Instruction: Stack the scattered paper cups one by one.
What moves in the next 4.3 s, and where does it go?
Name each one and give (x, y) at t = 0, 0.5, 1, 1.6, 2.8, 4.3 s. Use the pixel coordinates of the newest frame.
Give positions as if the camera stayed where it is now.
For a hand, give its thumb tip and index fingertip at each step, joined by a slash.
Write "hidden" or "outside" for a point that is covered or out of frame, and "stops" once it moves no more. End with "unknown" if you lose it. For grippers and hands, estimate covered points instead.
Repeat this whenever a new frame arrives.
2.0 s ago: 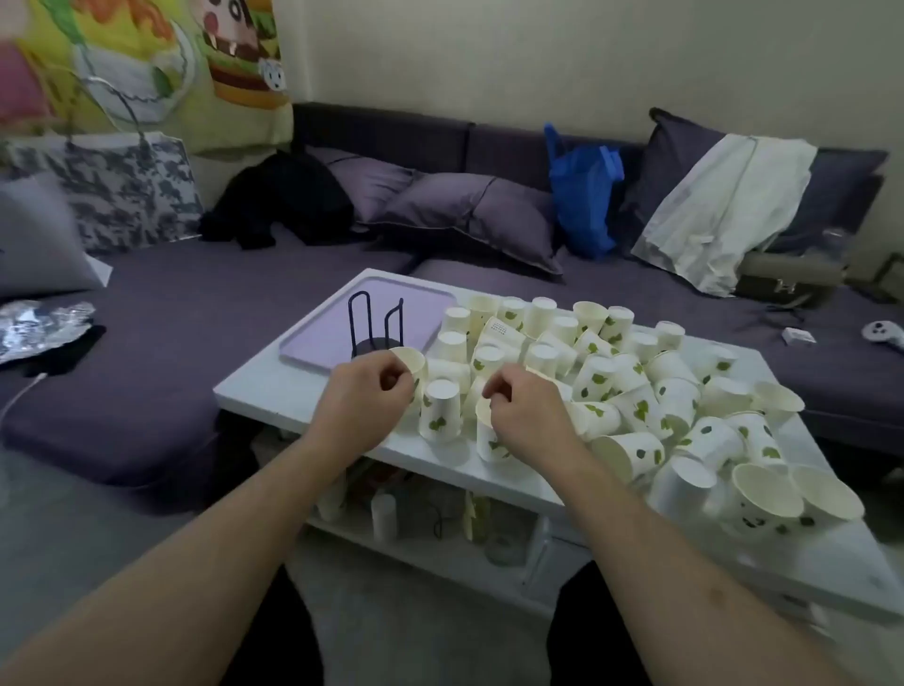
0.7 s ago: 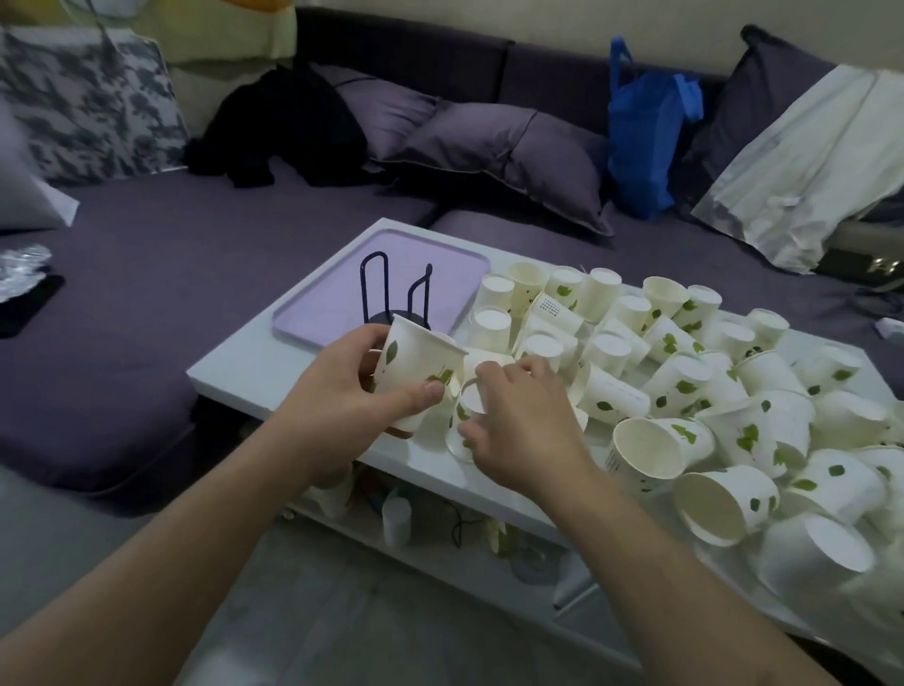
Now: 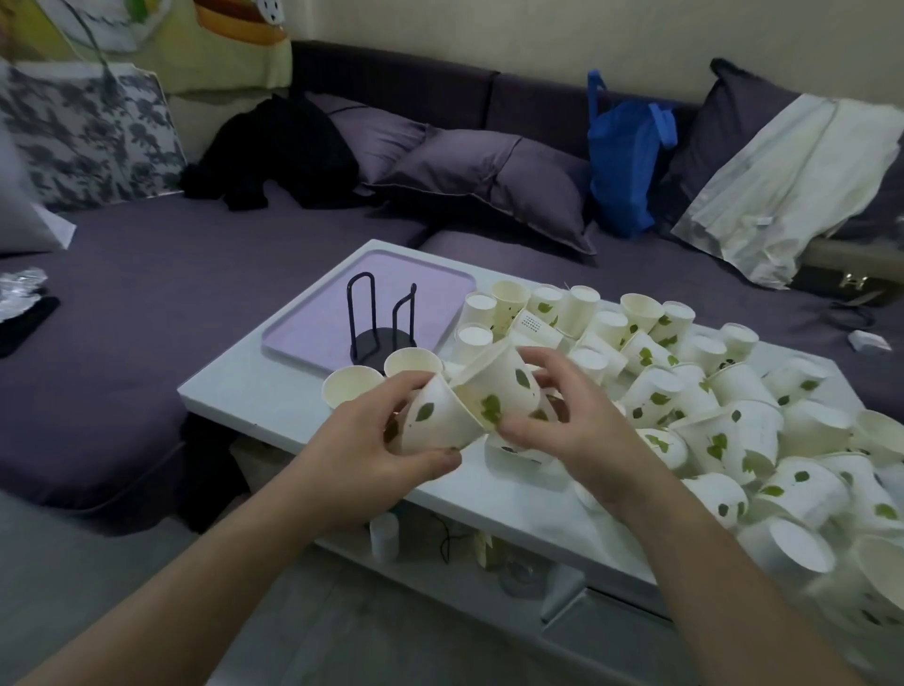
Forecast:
leaf-print paper cup: (438, 420) (440, 427) (434, 424) (422, 424) (436, 443) (373, 406)
leaf-print paper cup: (497, 386) (538, 364) (462, 389) hidden hidden hidden
leaf-print paper cup: (525, 437) (525, 437) (525, 437) (500, 429) (467, 414) hidden
leaf-print paper cup: (353, 392) (353, 392) (353, 392) (353, 392) (353, 392) (433, 346)
left hand: (459, 458)/(449, 381) (460, 468)/(448, 396) (462, 459)/(442, 394) (448, 457)/(425, 394) (462, 485)/(447, 410) (400, 448)/(381, 386)
right hand: (495, 429)/(504, 358) (520, 376)/(555, 324) (482, 383)/(471, 352) (509, 453)/(508, 387) (455, 407)/(455, 386) (484, 350)/(470, 354)

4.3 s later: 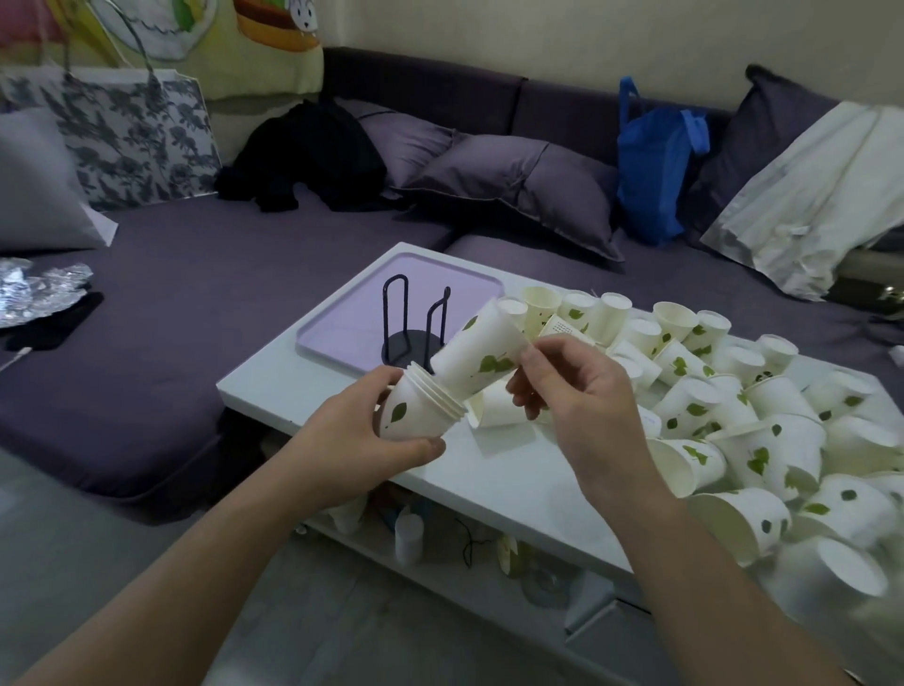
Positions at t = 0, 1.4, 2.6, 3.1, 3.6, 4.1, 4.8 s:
leaf-print paper cup: (415, 407) (373, 400) (465, 416) (470, 407) (472, 402) (479, 422) (485, 426)
leaf-print paper cup: hidden (430, 401) (491, 397) hidden hidden hidden hidden
leaf-print paper cup: (556, 380) (556, 380) (556, 380) (548, 383) (576, 383) (548, 393) (549, 377)
left hand: (442, 450)/(422, 388) (412, 398)/(394, 377) (494, 453)/(468, 397) (495, 441)/(469, 394) (496, 436)/(470, 392) (498, 464)/(483, 397) (505, 466)/(490, 404)
right hand: (529, 355)/(514, 358) (423, 421)/(432, 415) (516, 397)/(490, 382) (557, 412)/(546, 349) (593, 387)/(589, 344) (538, 421)/(539, 375) (547, 387)/(559, 343)

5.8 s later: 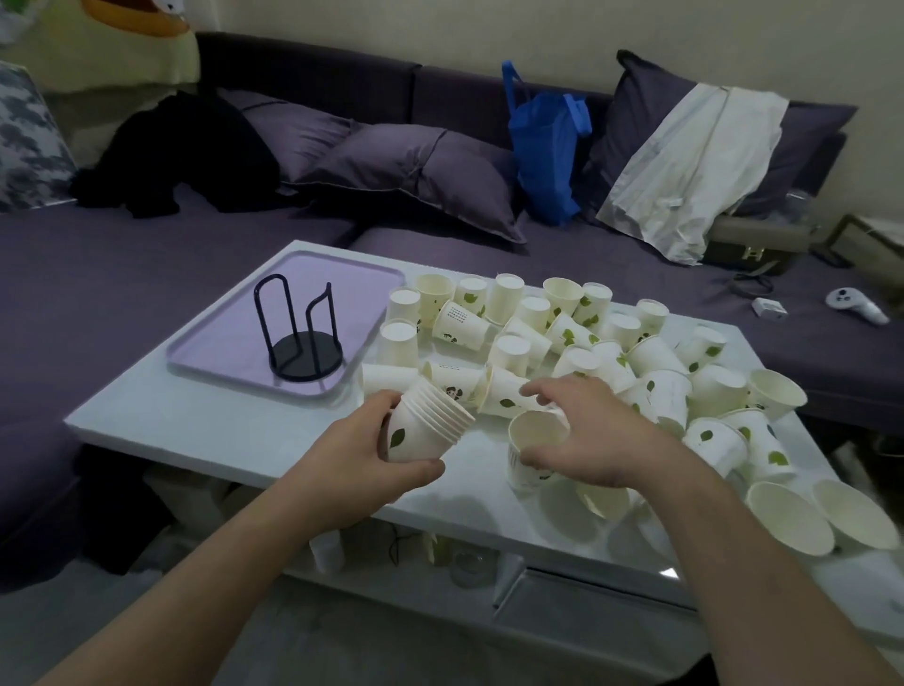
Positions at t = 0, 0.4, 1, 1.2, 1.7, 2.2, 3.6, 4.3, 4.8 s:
leaf-print paper cup: (420, 427) (439, 440) (466, 456) (468, 457) (471, 460) (470, 459) (481, 438) (472, 440) (468, 441)
leaf-print paper cup: (636, 403) (636, 403) (616, 410) (619, 415) (626, 423) (631, 423) (526, 395) hidden hidden
leaf-print paper cup: (607, 496) (607, 496) (607, 496) (607, 496) (607, 496) (607, 496) (607, 496) (622, 493) (652, 443)
left hand: (442, 468)/(422, 407) (462, 479)/(446, 402) (488, 500)/(473, 417) (490, 503)/(475, 417) (490, 504)/(477, 417) (491, 503)/(477, 416) (507, 480)/(491, 398) (502, 477)/(485, 401) (499, 480)/(481, 398)
right hand: (524, 452)/(519, 392) (549, 467)/(523, 391) (642, 410)/(601, 378) (645, 408)/(609, 383) (646, 413)/(608, 394) (646, 417)/(619, 404) (567, 385)/(550, 383) (607, 476)/(621, 435) (663, 421)/(636, 408)

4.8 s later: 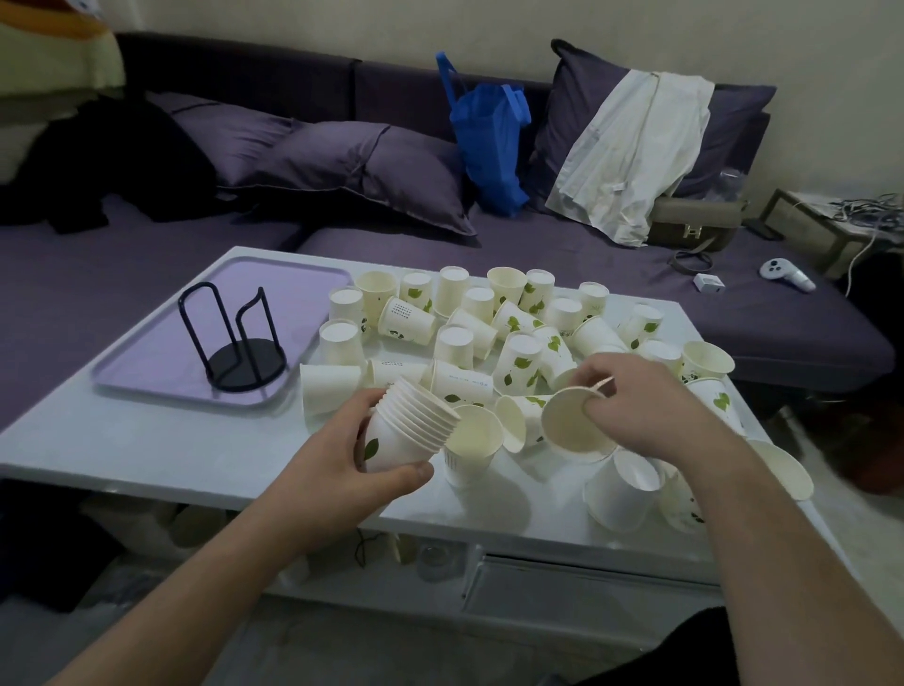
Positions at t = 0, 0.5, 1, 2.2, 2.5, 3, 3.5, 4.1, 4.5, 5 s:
leaf-print paper cup: (398, 436) (417, 455) (412, 453) (392, 438) (389, 437) (385, 435) (346, 417) (343, 413) (346, 414) (365, 419)
leaf-print paper cup: (582, 420) (494, 398) (449, 428) hidden hidden hidden hidden hidden hidden hidden
leaf-print paper cup: (523, 421) (523, 421) (523, 421) (479, 348) (456, 370) (407, 399) hidden hidden hidden hidden
leaf-print paper cup: (462, 386) (462, 386) (462, 386) hidden hidden hidden (442, 381) (436, 396) (455, 345) (400, 353)
left hand: (431, 471)/(410, 392) (436, 506)/(435, 411) (445, 501)/(436, 408) (426, 479)/(406, 398) (422, 478)/(404, 395) (419, 478)/(403, 392) (379, 447)/(352, 382) (374, 446)/(348, 382) (378, 447)/(351, 383) (397, 453)/(369, 386)
right hand: (594, 398)/(568, 388) (519, 410)/(490, 394) (436, 418)/(412, 409) (527, 332)/(491, 329) (490, 352)/(459, 347) (419, 368)/(394, 370) (435, 381)/(451, 348) (424, 417)/(439, 394) (432, 336)/(459, 305) (428, 321)/(407, 338)

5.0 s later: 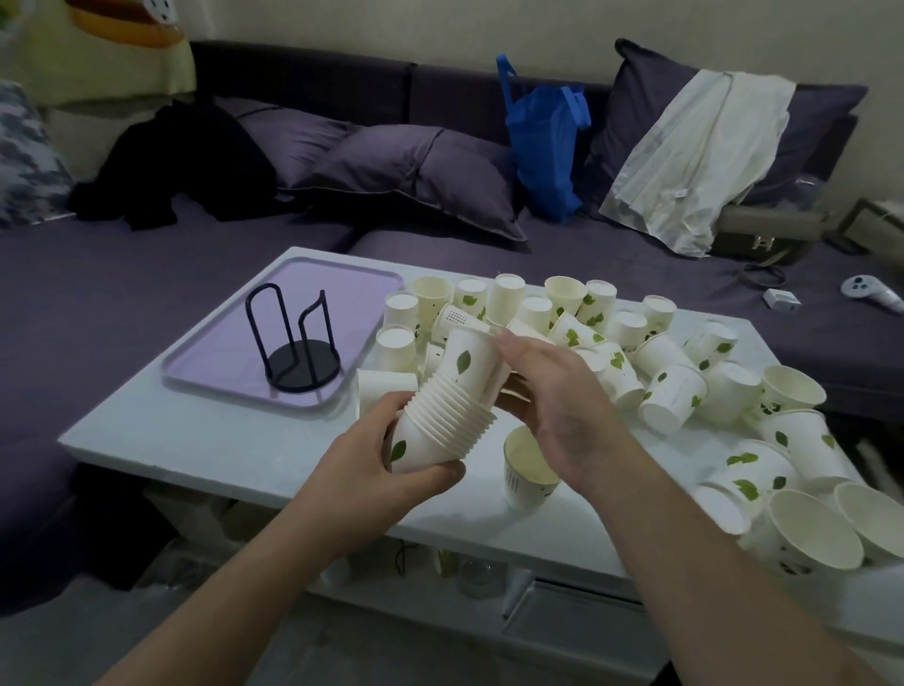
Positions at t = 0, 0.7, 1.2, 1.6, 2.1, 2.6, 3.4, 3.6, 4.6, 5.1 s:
leaf-print paper cup: (429, 434) (427, 420) (427, 420) (422, 419) (427, 425) (420, 428) (437, 420) (442, 417) (436, 421) (431, 421)
leaf-print paper cup: (584, 371) (584, 371) (567, 383) (572, 355) (497, 370) (539, 341) (476, 377) hidden hidden hidden
leaf-print paper cup: (619, 376) (619, 376) (619, 376) (619, 376) (619, 376) (619, 376) (619, 376) (600, 361) (572, 341) (473, 366)
left hand: (462, 472)/(433, 399) (460, 447)/(435, 394) (460, 448)/(432, 395) (454, 450)/(427, 394) (458, 465)/(430, 391) (450, 471)/(426, 393) (469, 460)/(439, 385) (472, 460)/(444, 389) (465, 463)/(439, 393) (462, 464)/(431, 390)
right hand: (499, 336)/(474, 351) (507, 353)/(498, 355) (574, 389)/(583, 380) (578, 343)/(615, 333) (513, 382)/(508, 360) (532, 353)/(564, 300) (515, 347)/(510, 335) (586, 387)/(612, 340) (560, 314)/(582, 301) (479, 365)/(469, 345)

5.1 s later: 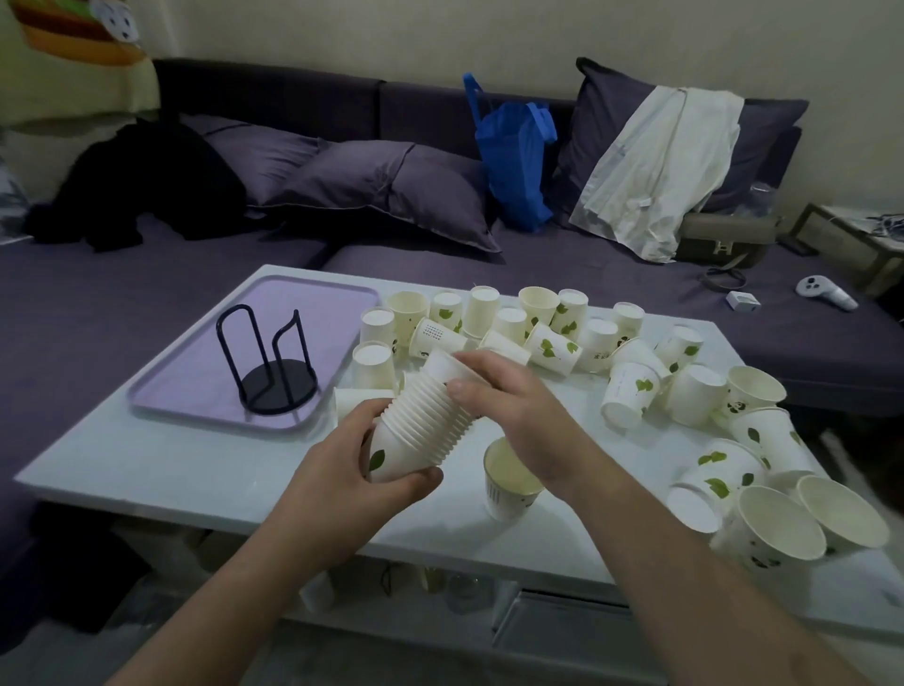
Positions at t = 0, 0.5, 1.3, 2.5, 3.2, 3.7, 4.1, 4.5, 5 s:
leaf-print paper cup: (410, 438) (413, 434) (421, 438) (407, 442) (412, 455) (421, 459) (363, 441) (352, 437) (363, 446)
leaf-print paper cup: (630, 395) (630, 395) (614, 403) (442, 406) hidden hidden hidden hidden hidden
paper cup with printed text: (511, 480) (511, 480) (511, 480) (511, 480) (507, 397) (454, 430) hidden hidden hidden
panda-print paper cup: hidden hidden hidden (425, 390) (425, 390) (425, 390) (425, 390) (410, 413) (429, 369)
left hand: (442, 480)/(408, 407) (449, 470)/(417, 407) (453, 479)/(425, 415) (441, 482)/(408, 415) (432, 501)/(411, 427) (442, 508)/(420, 429) (388, 484)/(362, 428) (370, 479)/(346, 426) (383, 492)/(358, 429)
right hand: (455, 381)/(445, 360) (529, 355)/(530, 344) (590, 417)/(627, 376) (469, 390)/(443, 390) (533, 362)/(521, 374) (454, 408)/(435, 418) (441, 424)/(411, 360) (412, 440)/(404, 391) (435, 364)/(444, 333)

